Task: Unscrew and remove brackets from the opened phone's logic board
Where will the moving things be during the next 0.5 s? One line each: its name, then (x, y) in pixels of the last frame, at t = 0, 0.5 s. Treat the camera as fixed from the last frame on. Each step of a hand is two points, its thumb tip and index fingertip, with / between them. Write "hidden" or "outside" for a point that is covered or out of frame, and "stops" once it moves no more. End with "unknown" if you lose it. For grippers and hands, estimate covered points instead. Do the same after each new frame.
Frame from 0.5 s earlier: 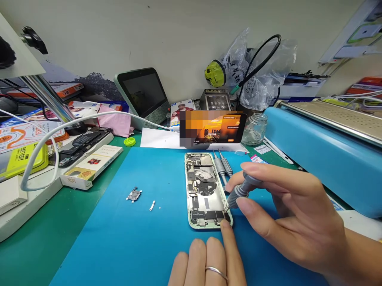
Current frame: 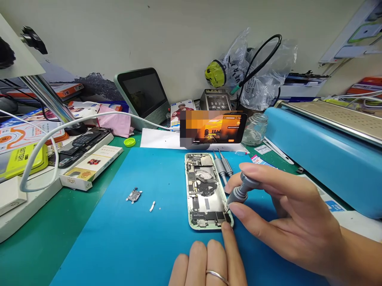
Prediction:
gray precision screwdriver: (241, 191) (279, 147)
right hand: (235, 202)/(247, 164) (256, 148)/(248, 159)

